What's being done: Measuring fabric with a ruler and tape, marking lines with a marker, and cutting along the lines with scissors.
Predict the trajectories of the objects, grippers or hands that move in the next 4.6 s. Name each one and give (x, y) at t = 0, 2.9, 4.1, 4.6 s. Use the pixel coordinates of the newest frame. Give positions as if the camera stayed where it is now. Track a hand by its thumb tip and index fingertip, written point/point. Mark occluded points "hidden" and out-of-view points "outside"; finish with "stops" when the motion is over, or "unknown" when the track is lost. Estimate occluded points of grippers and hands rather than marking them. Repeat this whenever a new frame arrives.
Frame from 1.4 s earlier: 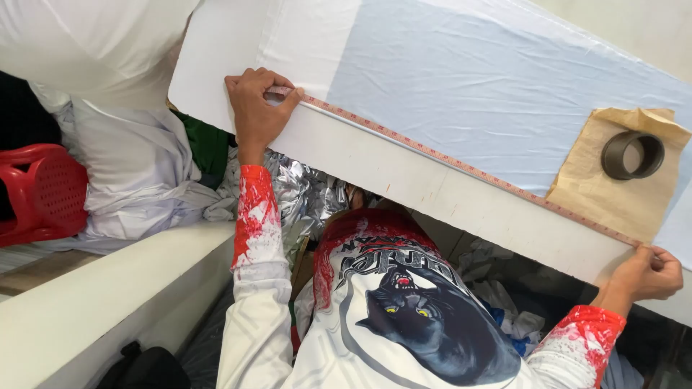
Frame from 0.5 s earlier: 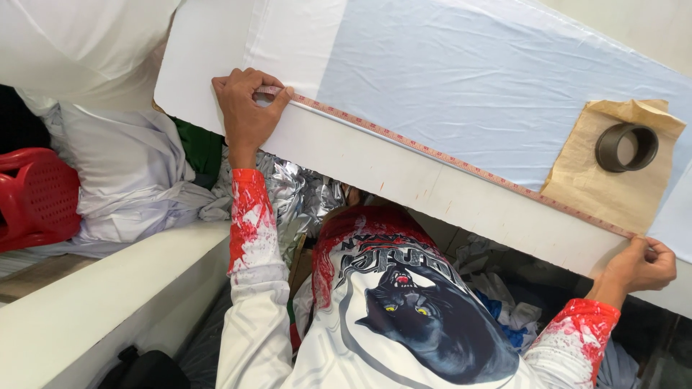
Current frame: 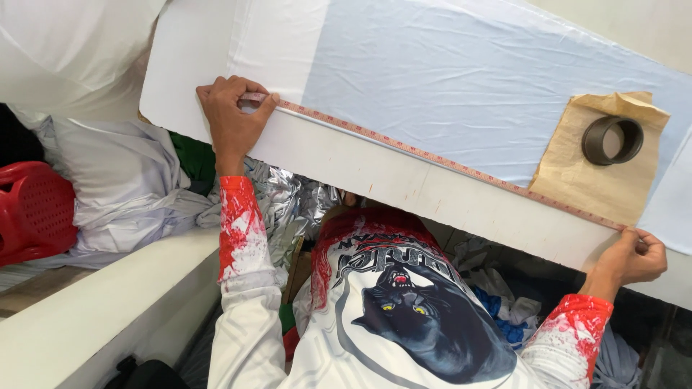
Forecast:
pink measuring tape: (446, 162) (441, 152) (394, 111) (389, 110)
orange tailor's chalk: hidden hidden (381, 139) (328, 111)
left hand: (278, 92)/(265, 95) (293, 91)/(279, 92) (268, 72)/(257, 76) (271, 73)/(263, 75)
right hand: (629, 232)/(630, 233) outside (380, 136)/(367, 155) (326, 105)/(329, 135)

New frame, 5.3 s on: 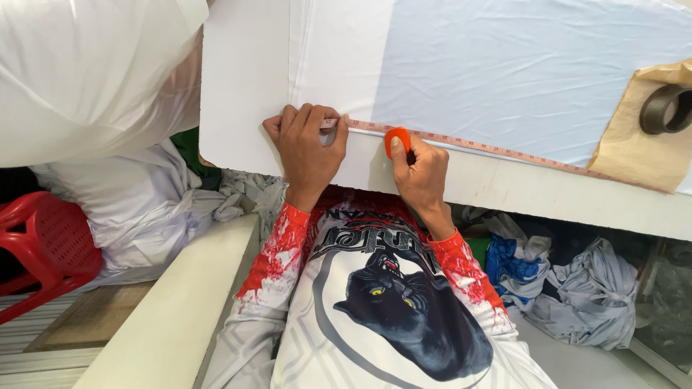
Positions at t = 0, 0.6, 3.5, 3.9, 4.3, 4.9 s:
pink measuring tape: (476, 146) (475, 143) (350, 141) (394, 197) (382, 221) (382, 221)
orange tailor's chalk: (397, 142) (386, 140) hidden outside stops
left hand: (346, 115)/(336, 120) (345, 113)/(337, 119) (661, 219)/(582, 249) (625, 273)/(623, 245) (580, 244)/(567, 234) (556, 220)/(551, 215)
right hand: (397, 136)/(400, 162) (386, 135)/(390, 163) outside outside outside outside

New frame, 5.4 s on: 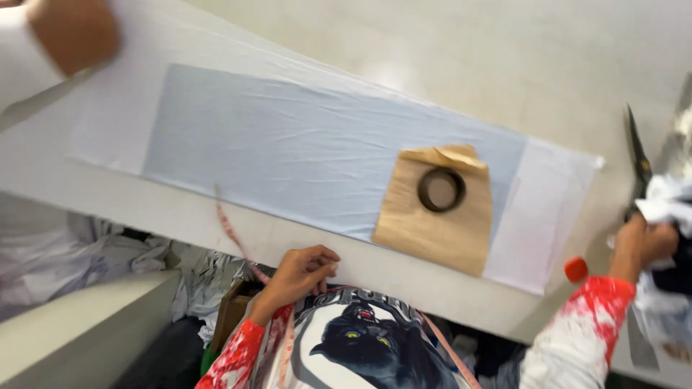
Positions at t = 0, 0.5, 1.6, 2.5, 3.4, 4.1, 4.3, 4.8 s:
black tailor's scissors: (642, 168) (615, 154) hidden (95, 232) (93, 208) (101, 184) (107, 182) (107, 165)
left hand: (336, 268)/(338, 263) (336, 268)/(337, 265) (94, 145)/(82, 127) (106, 162)/(102, 112) (110, 160)/(105, 111) stops
right hand: (640, 208)/(650, 203) (582, 185)/(594, 174) unknown

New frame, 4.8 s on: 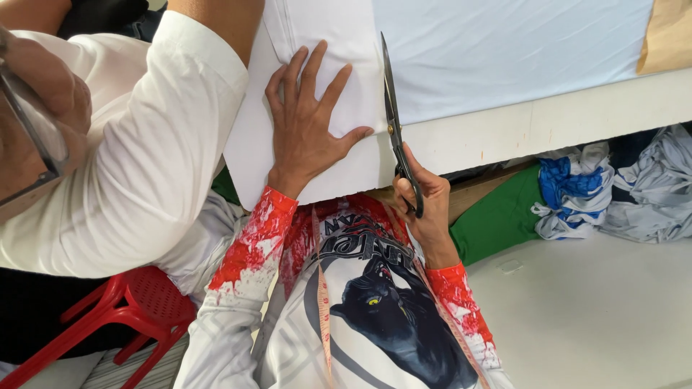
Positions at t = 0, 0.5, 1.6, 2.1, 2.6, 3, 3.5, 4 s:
black tailor's scissors: (395, 130) (395, 109) (388, 74) (387, 58) (384, 34) (379, 12) outside outside
white fabric offcut: (333, 43) (333, 43) (333, 43) (333, 43) (333, 43) (333, 43) (333, 43) outside
left hand: (374, 128)/(350, 68) (376, 128)/(350, 67) (377, 127)/(347, 67) (375, 126)/(345, 68) (370, 128)/(344, 69) (369, 128)/(343, 68) (375, 127)/(349, 67) (378, 113)/(351, 65)
right hand: (399, 180)/(404, 145) (402, 160)/(404, 127) (394, 123)/(399, 90) (390, 109)/(395, 75) (389, 82)/(393, 51) (385, 61)/(387, 29) (386, 20)/outside (386, 19)/outside

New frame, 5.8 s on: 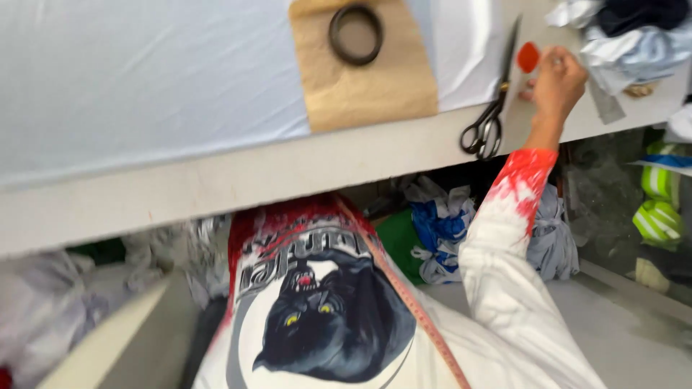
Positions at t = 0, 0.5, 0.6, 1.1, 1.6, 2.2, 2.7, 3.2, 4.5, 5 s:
pink measuring tape: (405, 294) (405, 294) (405, 294) (150, 98) (152, 222) (100, 156) (115, 133) (105, 294) (207, 178) (286, 226)
orange tailor's chalk: (528, 57) (545, 90) (558, 101) (271, 116) (136, 146) outside outside hidden outside (471, 75)
right hand: (544, 56)/(551, 55) (555, 76)/(565, 72) (572, 74)/(587, 66) (314, 91)/(296, 53) (178, 138)/(206, 140) outside (11, 28)/(16, 42) (19, 323)/(80, 320) outside unknown

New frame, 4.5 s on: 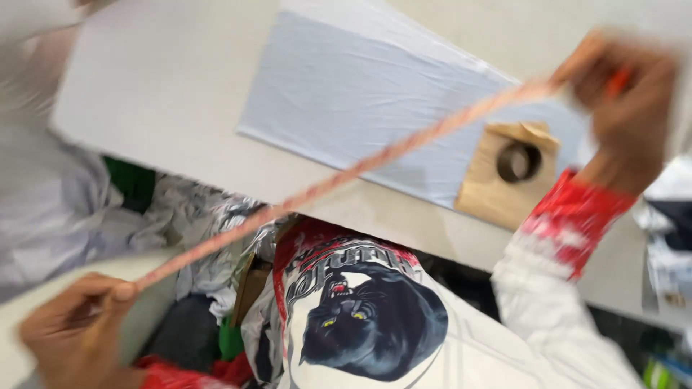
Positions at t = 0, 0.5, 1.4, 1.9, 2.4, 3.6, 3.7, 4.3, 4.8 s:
pink measuring tape: (341, 178) (360, 242) (391, 344) (348, 322) stops
orange tailor's chalk: (619, 82) (634, 210) (645, 303) (633, 298) (658, 301) (479, 250) (442, 261) (377, 244) (349, 230)
long steel ruler: hidden (666, 281) (661, 281) (645, 255) (679, 221) (489, 133) (436, 141) (206, 226) (199, 231)

